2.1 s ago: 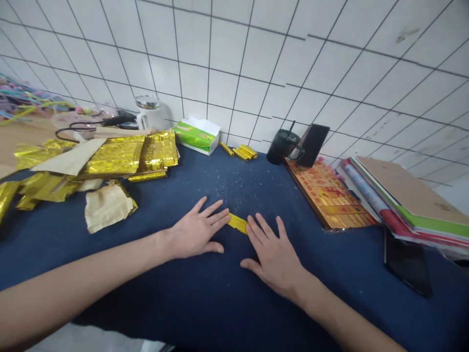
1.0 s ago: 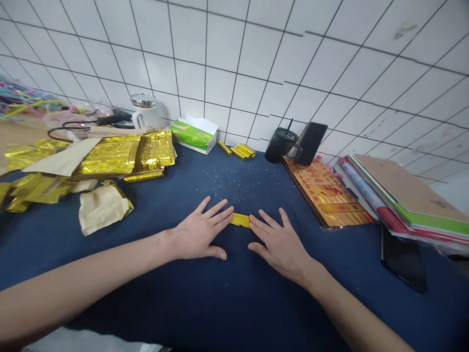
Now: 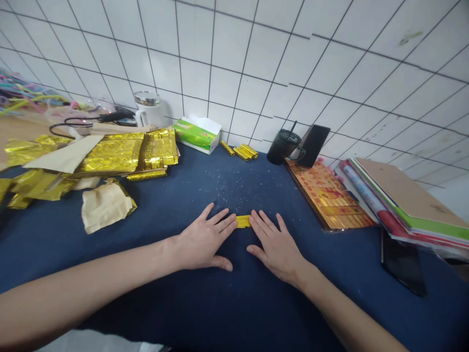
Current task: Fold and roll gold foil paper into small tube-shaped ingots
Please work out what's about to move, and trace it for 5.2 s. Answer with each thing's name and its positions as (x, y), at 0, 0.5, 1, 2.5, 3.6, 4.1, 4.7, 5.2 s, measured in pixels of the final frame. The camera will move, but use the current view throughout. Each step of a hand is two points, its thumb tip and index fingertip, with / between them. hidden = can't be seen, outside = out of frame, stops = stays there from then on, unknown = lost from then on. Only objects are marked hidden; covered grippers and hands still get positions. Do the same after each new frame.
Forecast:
folded gold foil paper strip: (243, 222) (238, 227) (241, 233) (243, 223) (245, 217) stops
left hand: (233, 270)/(240, 224) (232, 248)/(241, 212) (237, 265)/(248, 222) (239, 215)/(236, 223) (235, 217)/(238, 217) (230, 210)/(232, 207) (234, 229)/(236, 229) (234, 228)/(236, 228)
right hand: (248, 247)/(249, 219) (230, 290)/(235, 244) (232, 288)/(236, 244) (254, 221)/(252, 227) (261, 219)/(253, 215) (260, 219)/(253, 218) (262, 223)/(257, 223) (251, 235)/(247, 238)

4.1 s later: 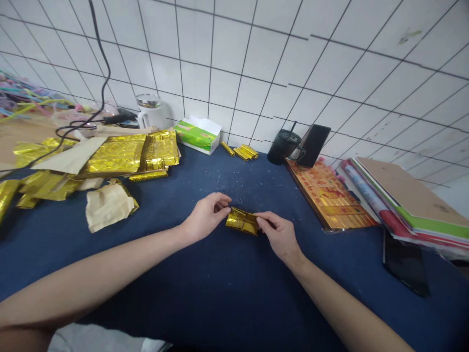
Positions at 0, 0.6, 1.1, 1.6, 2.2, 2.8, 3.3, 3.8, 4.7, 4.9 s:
folded gold foil paper strip: (242, 221) (244, 222) (244, 219) (244, 217) (244, 216) (243, 216) (243, 216) (243, 218) (250, 224) (251, 224)
left hand: (229, 210)/(232, 207) (233, 229)/(236, 229) (233, 227)/(235, 228) (233, 223)/(233, 226) (232, 216)/(231, 215) (230, 219)/(231, 221) (230, 233)/(236, 226) (227, 238)/(237, 226) (236, 230)/(243, 224) (237, 230)/(244, 223)
right hand: (259, 219)/(252, 218) (260, 223)/(256, 222) (250, 234)/(246, 237) (252, 227)/(247, 231) (254, 223)/(251, 226) (252, 225)/(250, 225) (247, 236)/(244, 233) (251, 242)/(240, 233) (234, 302)/(228, 251) (237, 290)/(228, 259)

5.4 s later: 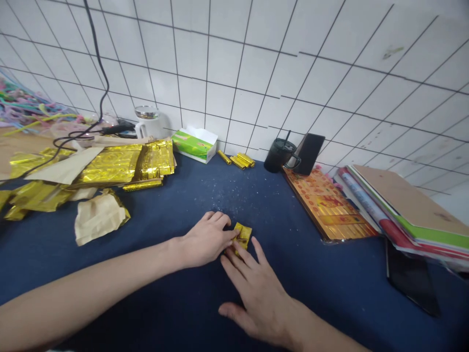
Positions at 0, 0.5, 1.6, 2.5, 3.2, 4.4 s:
folded gold foil paper strip: (242, 237) (239, 243) (237, 243) (229, 233) (237, 233) (235, 231)
left hand: (230, 240)/(239, 235) (232, 254)/(240, 235) (226, 276)/(230, 255) (219, 241)/(226, 229) (230, 254)/(231, 237) (222, 238)/(226, 239)
right hand: (224, 311)/(220, 259) (247, 225)/(245, 227) (234, 224)/(241, 225) (236, 250)/(231, 232) (240, 264)/(240, 225) (248, 244)/(239, 239)

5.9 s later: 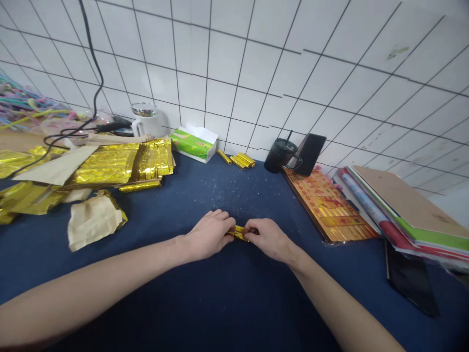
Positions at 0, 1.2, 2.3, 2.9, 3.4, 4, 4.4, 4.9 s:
left hand: (231, 236)/(230, 234) (231, 230)/(228, 223) (228, 235)/(224, 229) (225, 227)/(231, 221) (226, 226)/(227, 225) (226, 231)/(226, 232) stops
right hand: (248, 235)/(244, 238) (248, 235)/(245, 239) (246, 228)/(241, 210) (247, 226)/(240, 210) (247, 227)/(242, 220) (245, 221)/(244, 224) (248, 222)/(245, 227) (246, 231)/(241, 226)

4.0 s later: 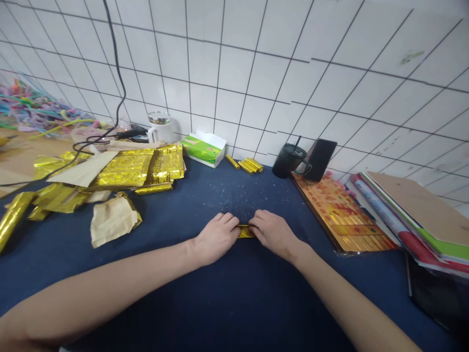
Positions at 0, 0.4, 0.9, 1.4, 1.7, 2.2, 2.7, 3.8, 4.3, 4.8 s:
left hand: (235, 235)/(234, 236) (235, 235)/(237, 236) (235, 235)/(237, 236) (241, 255)/(243, 246) (240, 271)/(246, 245) (240, 277)/(246, 243) (244, 282)/(246, 245) (241, 280)/(245, 245) (227, 249)/(236, 232) (255, 276)/(250, 226)
right hand: (253, 226)/(252, 229) (256, 227)/(254, 232) (254, 236)/(249, 230) (256, 224)/(246, 218) (254, 222)/(247, 212) (240, 280)/(238, 230) (245, 245)/(243, 214) (253, 216)/(245, 208) (257, 229)/(249, 218) (258, 229)/(251, 218)

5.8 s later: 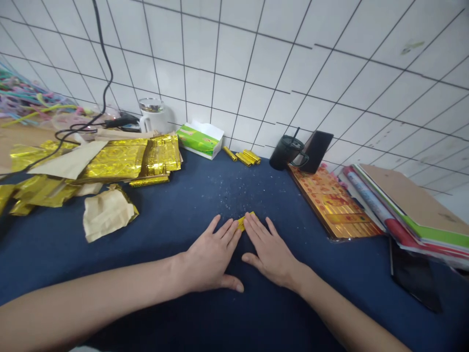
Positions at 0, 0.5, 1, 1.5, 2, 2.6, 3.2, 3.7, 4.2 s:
folded gold foil paper strip: (243, 222) (245, 221) (243, 218) (248, 221) (245, 224) (245, 224) (253, 226) (251, 223) (248, 220)
left hand: (245, 291)/(245, 232) (230, 267)/(239, 222) (259, 291)/(263, 230) (237, 268)/(243, 221) (243, 291)/(244, 232) (241, 287)/(244, 233) (253, 270)/(254, 220) (245, 270)/(247, 223) (249, 298)/(249, 238)
right hand: (242, 257)/(241, 222) (251, 256)/(250, 224) (251, 262)/(251, 229) (254, 256)/(253, 227) (249, 249)/(246, 220) (251, 241)/(250, 214) (253, 255)/(252, 223) (255, 252)/(253, 221) (256, 221)/(252, 209)

